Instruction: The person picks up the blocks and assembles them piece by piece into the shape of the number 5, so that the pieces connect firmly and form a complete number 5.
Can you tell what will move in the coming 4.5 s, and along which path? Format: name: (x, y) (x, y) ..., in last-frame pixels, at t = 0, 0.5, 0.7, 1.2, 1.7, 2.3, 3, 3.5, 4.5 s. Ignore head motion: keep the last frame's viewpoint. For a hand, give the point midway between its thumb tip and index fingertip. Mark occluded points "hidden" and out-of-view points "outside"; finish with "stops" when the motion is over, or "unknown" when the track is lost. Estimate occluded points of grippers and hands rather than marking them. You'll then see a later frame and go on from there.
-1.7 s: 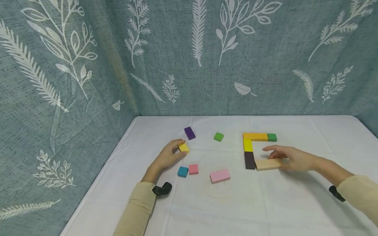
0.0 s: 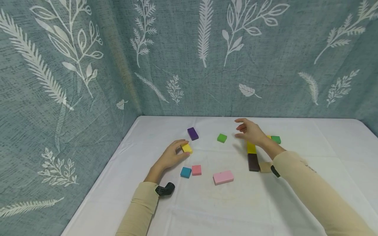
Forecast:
small light green block: (222, 138) (222, 138) (222, 138) (221, 138) (221, 137) (224, 135) (239, 132) (257, 134) (290, 155)
right hand: (227, 128) (216, 129) (213, 130) (211, 133) (212, 136) (215, 133) (226, 130) (244, 132) (275, 152)

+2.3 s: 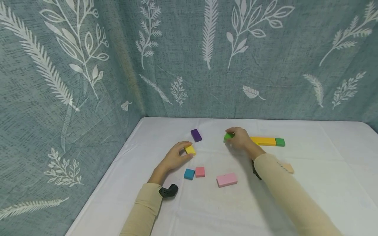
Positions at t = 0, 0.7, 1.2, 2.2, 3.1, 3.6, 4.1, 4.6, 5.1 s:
small light green block: (228, 137) (243, 134) (261, 136) (295, 158) (299, 168) stops
right hand: (218, 135) (230, 132) (248, 134) (280, 154) (282, 165) (282, 166) (284, 153) (268, 144) (239, 155)

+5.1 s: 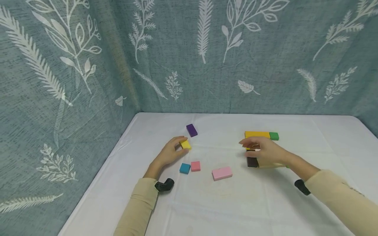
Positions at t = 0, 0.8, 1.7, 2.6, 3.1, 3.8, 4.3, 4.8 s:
light pink rectangular block: (222, 173) (222, 173) (232, 176) (237, 176) (250, 178) (288, 179) (296, 178) (295, 178)
right hand: (234, 149) (210, 171) (219, 175) (224, 169) (238, 169) (277, 170) (286, 170) (287, 168)

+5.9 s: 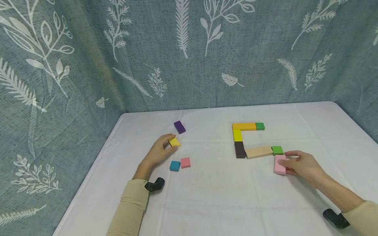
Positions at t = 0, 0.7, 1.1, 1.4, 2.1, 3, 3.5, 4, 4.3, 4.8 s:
right hand: (273, 156) (274, 156) (275, 152) (269, 139) (220, 126) (187, 123) (181, 123) (177, 122) (175, 124) (173, 126)

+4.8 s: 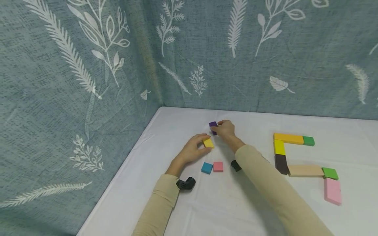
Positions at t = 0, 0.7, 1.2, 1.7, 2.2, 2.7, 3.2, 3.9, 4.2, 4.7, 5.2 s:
purple rectangular block: (214, 128) (213, 127) (215, 127) (220, 124) (232, 129) (258, 138) (268, 159) (279, 185) (284, 188) (287, 193) (289, 200)
right hand: (207, 126) (207, 129) (208, 126) (213, 123) (224, 127) (249, 136) (259, 156) (269, 179) (273, 183) (273, 186) (277, 192)

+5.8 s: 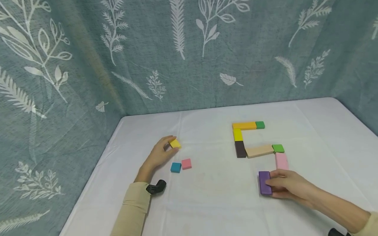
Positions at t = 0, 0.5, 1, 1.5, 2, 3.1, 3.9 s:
purple rectangular block: (265, 183) (279, 184) (283, 182) stops
right hand: (257, 178) (272, 180) (276, 177) (277, 175) (278, 174) (277, 170) (278, 152)

